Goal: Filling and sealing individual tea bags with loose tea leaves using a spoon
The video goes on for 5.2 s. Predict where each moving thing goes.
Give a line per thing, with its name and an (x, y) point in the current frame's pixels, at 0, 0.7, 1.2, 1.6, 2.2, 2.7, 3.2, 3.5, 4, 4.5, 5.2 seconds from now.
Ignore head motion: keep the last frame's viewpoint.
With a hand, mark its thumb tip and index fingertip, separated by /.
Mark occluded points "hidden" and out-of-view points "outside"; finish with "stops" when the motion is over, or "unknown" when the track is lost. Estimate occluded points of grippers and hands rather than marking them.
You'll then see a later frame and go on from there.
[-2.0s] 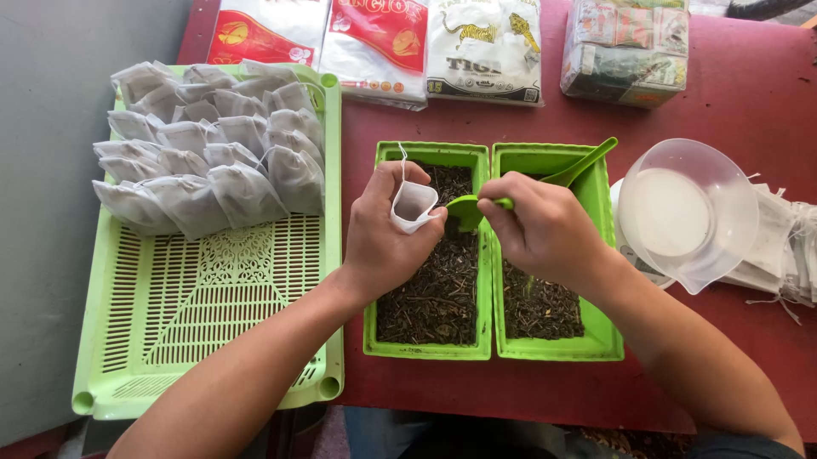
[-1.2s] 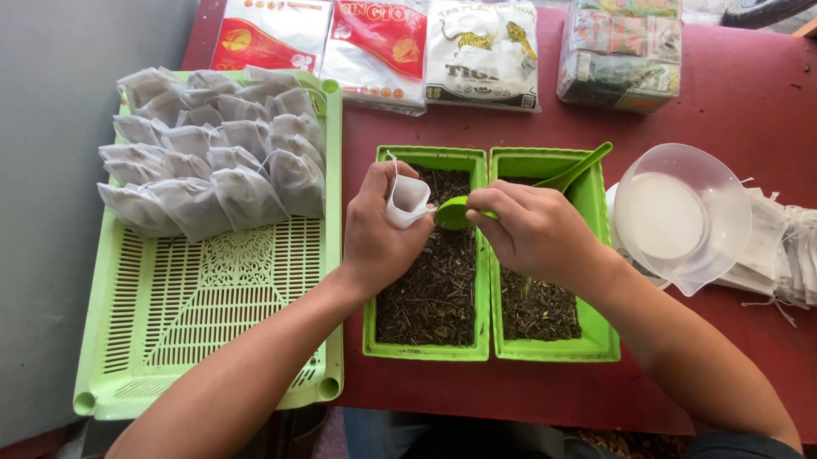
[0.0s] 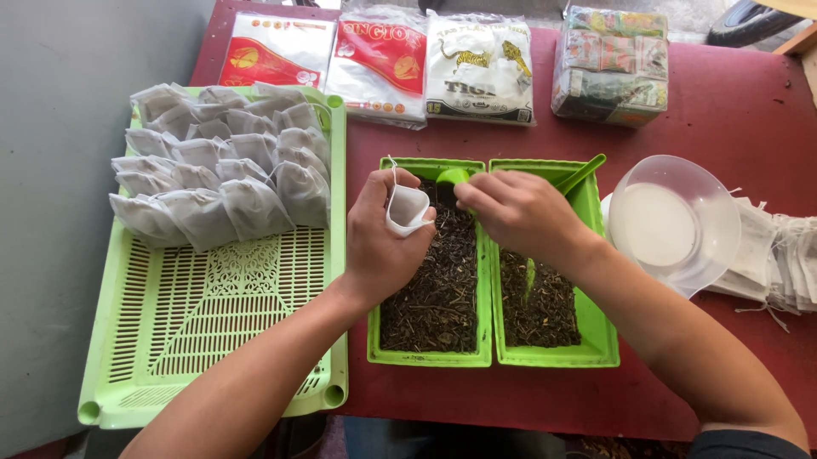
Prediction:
green plastic spoon: (460, 181) (435, 175) (463, 180) (461, 182) (461, 186) (473, 181) (475, 181) (479, 181) (484, 185) stops
right hand: (472, 200)/(458, 197) (449, 196)/(434, 189) (480, 203)/(469, 196) (471, 194)/(465, 187) (463, 176)/(466, 183) (480, 162)/(476, 173) (484, 159)/(478, 172) (489, 156)/(479, 172) (497, 150)/(491, 167) (492, 155)/(487, 169) (492, 156)/(490, 170)

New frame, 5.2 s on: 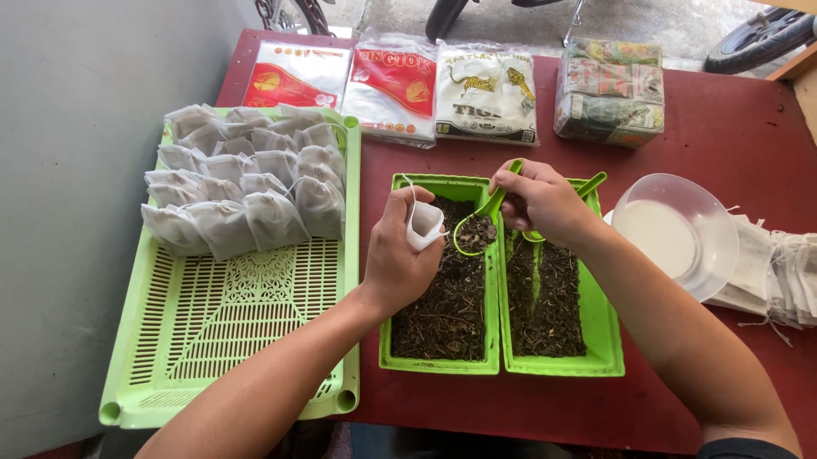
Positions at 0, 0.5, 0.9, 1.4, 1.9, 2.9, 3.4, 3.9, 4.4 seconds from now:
white drawstring tea bag: (425, 226) (430, 229) (437, 237) (441, 239) (444, 237) (452, 245) (449, 249) (446, 248) (450, 243)
green plastic spoon: (492, 205) (505, 199) (498, 187) (487, 193) (467, 206) (471, 206) (459, 223) (459, 224) (480, 228)
left hand: (437, 230)/(429, 201) (451, 240)/(434, 210) (458, 249)/(441, 212) (453, 248)/(444, 198) (468, 250)/(439, 188) (471, 267)/(454, 241) (471, 265)/(462, 240) (471, 264)/(462, 224) (478, 264)/(467, 226)
right hand: (499, 173)/(497, 186) (515, 161)/(510, 175) (520, 147)/(509, 163) (502, 159)/(489, 177) (476, 188)/(472, 195) (483, 183)/(474, 192) (460, 214)/(452, 218) (462, 229)/(453, 223) (487, 234)/(477, 227)

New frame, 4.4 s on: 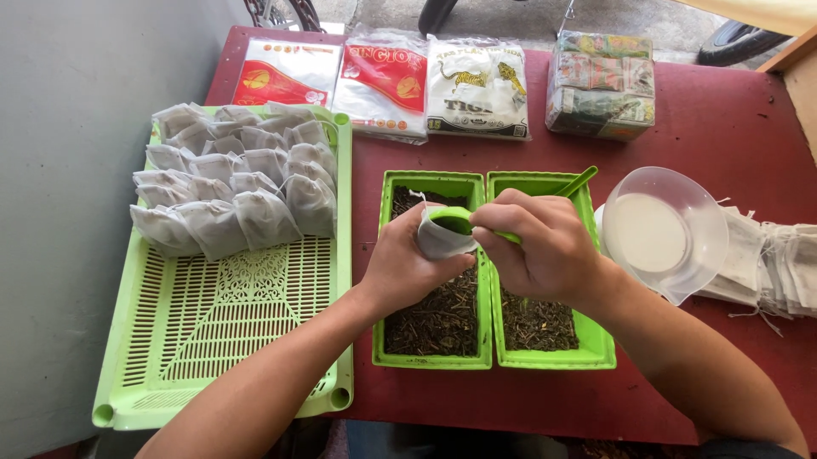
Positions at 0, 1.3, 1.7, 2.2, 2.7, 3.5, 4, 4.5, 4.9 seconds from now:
white drawstring tea bag: (442, 238) (445, 241) (434, 229) (434, 230) (409, 219) (420, 221) stops
green plastic spoon: (470, 223) (530, 183) (480, 219) (483, 221) (484, 218) (468, 198) (464, 184) (447, 189) (458, 194)
left hand: (470, 259)/(458, 221) (469, 257)/(465, 254) (462, 255)/(430, 194) (471, 267)/(405, 161) (424, 231)/(403, 161) (440, 240)/(429, 185) (439, 238)/(428, 198) stops
right hand: (476, 229)/(467, 222) (572, 152)/(552, 164) (486, 197)/(480, 205) (496, 205)/(484, 211) (496, 198)/(488, 210) (473, 176)/(475, 180) (472, 166)/(469, 170) (455, 192)/(454, 197) (468, 214)/(455, 210)

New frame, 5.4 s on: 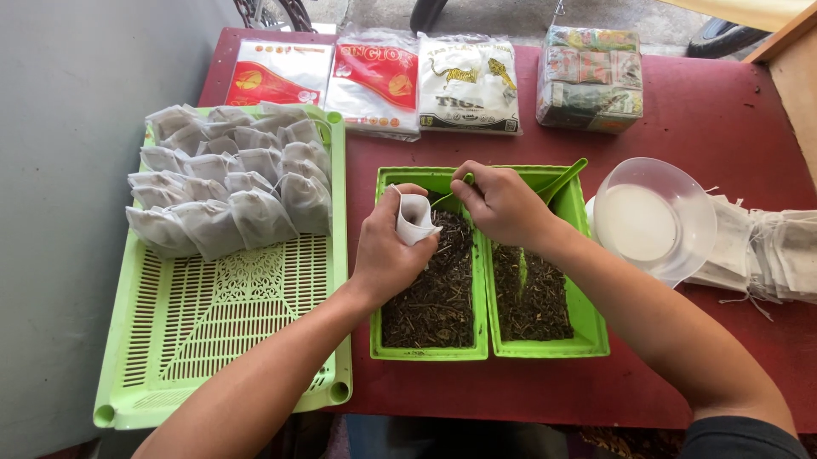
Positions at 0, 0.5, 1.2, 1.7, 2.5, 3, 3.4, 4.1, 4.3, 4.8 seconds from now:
green plastic spoon: (451, 194) (457, 192) (469, 187) (481, 187) (456, 195) (477, 187) (472, 194) stops
left hand: (434, 232)/(425, 193) (433, 233)/(422, 195) (428, 232)/(418, 192) (422, 229)/(413, 191) (419, 223)/(410, 188) (416, 222)/(411, 190) (415, 221)/(412, 190) (424, 228)/(415, 189) (429, 232)/(417, 190) (433, 235)/(419, 191)
right hand: (453, 186)/(453, 189) (461, 170)/(458, 186) (483, 160)/(474, 174) (496, 152)/(487, 166) (458, 172)/(457, 186) (488, 156)/(483, 168) (480, 161)/(477, 173) (478, 164)/(474, 174) stops

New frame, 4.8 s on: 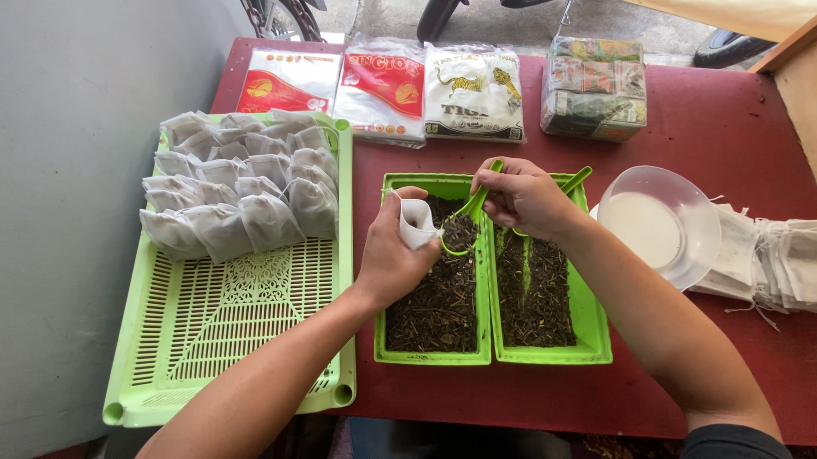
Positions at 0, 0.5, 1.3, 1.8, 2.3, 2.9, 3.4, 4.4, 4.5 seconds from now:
white drawstring tea bag: (416, 223) (420, 224) (427, 238) (434, 236) (443, 240) stops
green plastic spoon: (475, 204) (485, 192) (469, 187) (489, 177) (499, 181) (466, 200) (478, 186) (457, 207) (454, 209)
left hand: (437, 240)/(424, 197) (441, 242)/(425, 198) (444, 247)/(426, 196) (446, 275)/(440, 192) (443, 269)/(437, 231) (457, 263)/(451, 203) (451, 264)/(441, 192) (458, 267)/(448, 190) (456, 268)/(448, 189)
right hand: (479, 172)/(476, 184) (499, 160)/(490, 172) (486, 150)/(475, 168) (512, 141)/(503, 157) (519, 147)/(510, 160) (475, 177)/(465, 191) (498, 156)/(485, 170) (456, 189)/(450, 201) (455, 193)/(446, 202)

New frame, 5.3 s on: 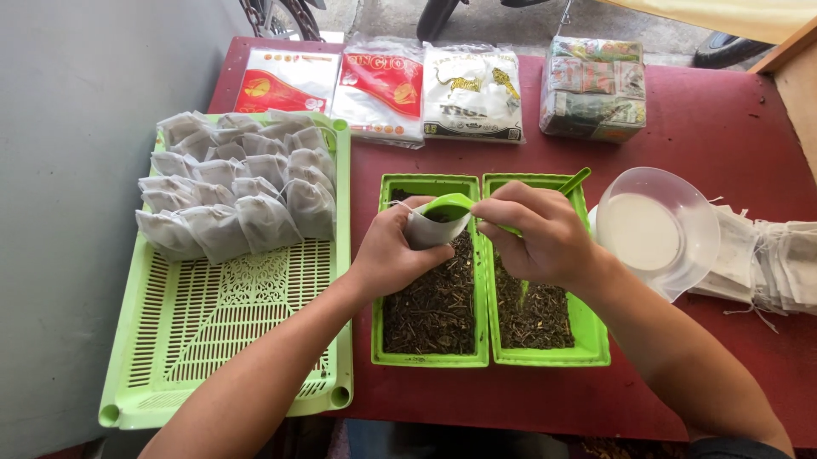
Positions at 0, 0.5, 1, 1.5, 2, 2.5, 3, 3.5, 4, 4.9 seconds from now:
white drawstring tea bag: (435, 228) (434, 233) (434, 229) (422, 220) (440, 224) (534, 248) (540, 256) (536, 262) (542, 263) (547, 244)
green plastic spoon: (470, 208) (475, 214) (502, 191) (465, 192) stops
left hand: (451, 255)/(451, 208) (449, 255)/(453, 225) (445, 251)/(449, 210) (442, 237)/(438, 205) (461, 243)/(460, 212) (533, 284)/(537, 226) (553, 294)/(541, 257) (539, 262)/(540, 256) (553, 271)/(547, 267) (551, 270)/(548, 259)
right hand: (484, 224)/(471, 210) (495, 225)/(478, 213) (520, 186)/(512, 181) (476, 180)/(471, 178) (490, 185)/(497, 161) (564, 240)/(566, 239) (574, 247)/(567, 248) (571, 254)/(564, 251) stops

